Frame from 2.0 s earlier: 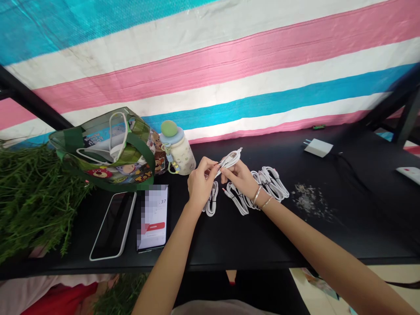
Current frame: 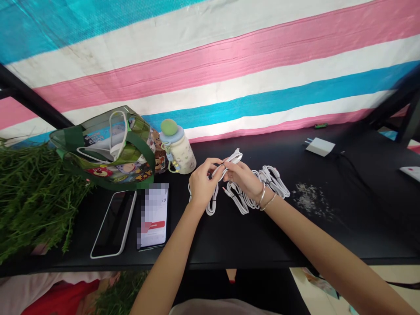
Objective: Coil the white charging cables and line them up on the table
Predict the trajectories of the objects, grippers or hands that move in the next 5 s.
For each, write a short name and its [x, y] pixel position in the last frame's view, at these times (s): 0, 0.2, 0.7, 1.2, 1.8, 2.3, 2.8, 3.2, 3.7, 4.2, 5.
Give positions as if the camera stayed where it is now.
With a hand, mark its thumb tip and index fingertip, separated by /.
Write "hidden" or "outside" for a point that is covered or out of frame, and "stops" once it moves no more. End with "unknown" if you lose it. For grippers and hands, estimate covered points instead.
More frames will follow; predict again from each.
left hand: [219, 168]/[222, 164] [219, 169]/[223, 164] [219, 168]/[223, 164] [221, 168]/[224, 166] [219, 168]/[224, 169] [223, 169]/[229, 168] [222, 166]/[220, 166] [223, 168]/[222, 165] [224, 168]/[224, 163] [219, 166]/[221, 162] [216, 164]/[213, 159]
right hand: [220, 162]/[222, 169] [220, 164]/[221, 166] [223, 164]/[220, 167] [224, 166]/[220, 169] [222, 165]/[219, 170] [226, 162]/[222, 165] [218, 166]/[219, 164] [225, 161]/[221, 166] [236, 152]/[224, 160] [239, 148]/[228, 157] [237, 150]/[234, 161]

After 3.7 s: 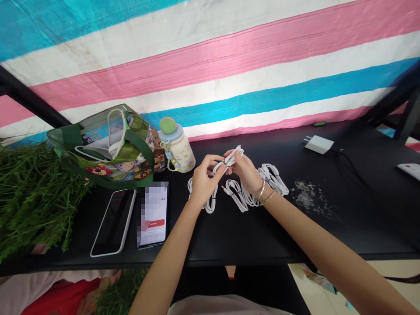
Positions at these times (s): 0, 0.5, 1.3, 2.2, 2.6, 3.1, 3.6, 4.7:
left hand: [223, 166]/[223, 161] [218, 164]/[220, 160] [215, 162]/[212, 158] [216, 162]/[216, 156] [216, 161]/[218, 156] [210, 160]/[215, 157] [212, 160]/[216, 158] [225, 165]/[219, 159]
right hand: [235, 150]/[223, 158] [238, 146]/[227, 155] [236, 147]/[233, 159] [234, 149]/[231, 158] [233, 149]/[229, 158] [227, 153]/[224, 159] [229, 152]/[227, 157] [233, 146]/[231, 155]

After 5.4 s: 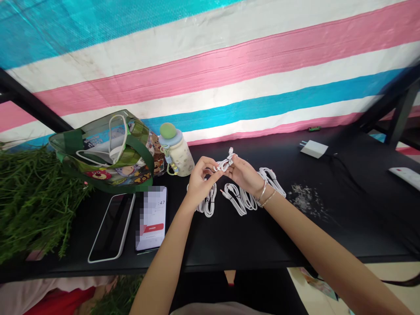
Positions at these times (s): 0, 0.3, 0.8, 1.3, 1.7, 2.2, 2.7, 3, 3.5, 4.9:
white charging cable: [225, 164] [226, 162] [268, 148] [283, 162] [285, 170] [285, 174] [284, 175] stops
white charging cable: [247, 199] [247, 199] [247, 199] [247, 199] [247, 199] [247, 199] [247, 199] [247, 199] [247, 199] [222, 179]
left hand: [223, 171]/[214, 169] [221, 169]/[217, 165] [232, 181]/[237, 176] [254, 212]/[258, 201] [243, 205]/[256, 199] [234, 209]/[252, 202] [200, 207]/[211, 191] [217, 203]/[225, 191] [242, 201]/[244, 199] [227, 183]/[231, 179]
right hand: [232, 155]/[227, 163] [234, 152]/[230, 160] [270, 131]/[267, 141] [270, 160]/[283, 165] [273, 165]/[278, 172] [274, 168]/[279, 176] [274, 167]/[277, 171] [275, 164]/[273, 164] [256, 169]/[251, 174] [224, 165]/[222, 165]

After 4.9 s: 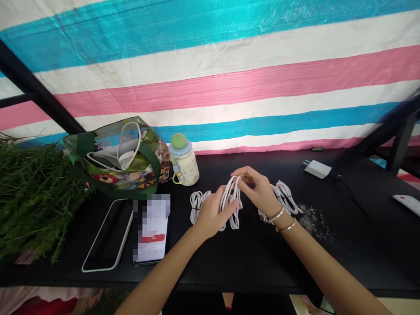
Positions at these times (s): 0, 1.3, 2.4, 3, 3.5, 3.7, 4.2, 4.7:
right hand: [232, 179]/[230, 178] [232, 182]/[228, 178] [232, 183]/[233, 180] [235, 183]/[229, 177] [236, 183]/[235, 180] [235, 184]/[234, 180] [237, 180]/[240, 181] [246, 173]/[246, 177]

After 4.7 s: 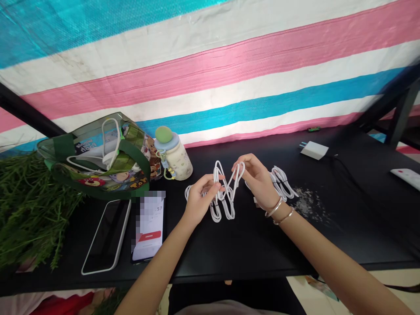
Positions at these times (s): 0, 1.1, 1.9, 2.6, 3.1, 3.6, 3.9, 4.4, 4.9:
white charging cable: [228, 180] [236, 173] [226, 176] [226, 180] [230, 185] [226, 186] stops
left hand: [224, 181]/[224, 179] [217, 181]/[219, 177] [214, 176]/[216, 172] [214, 176]/[215, 171] [226, 185]/[226, 177] [224, 184]/[223, 179] [230, 188]/[229, 183] [230, 189]/[227, 186] [231, 194]/[231, 189]
right hand: [235, 164]/[238, 167] [266, 143]/[266, 149] [235, 163]/[231, 161] [234, 167]/[235, 169] [236, 170]/[235, 170] [228, 173]/[231, 174] [226, 174]/[228, 175] [225, 177]/[235, 178] [221, 180]/[232, 181]

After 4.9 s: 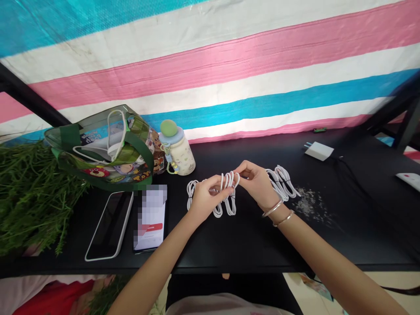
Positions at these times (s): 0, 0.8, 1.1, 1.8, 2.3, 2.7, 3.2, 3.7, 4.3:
left hand: [233, 189]/[233, 185] [232, 185]/[229, 183] [234, 187]/[234, 182] [231, 181]/[233, 184] [230, 179]/[233, 180] [229, 181]/[239, 181] [228, 179]/[235, 174] [224, 177]/[231, 171] [222, 177]/[231, 171]
right hand: [225, 175]/[235, 177] [233, 174]/[227, 172] [231, 173]/[226, 172] [228, 176]/[227, 176] [230, 178]/[218, 170] [215, 194]/[211, 170] [217, 189]/[211, 175] [218, 186]/[214, 178] [219, 186]/[210, 176]

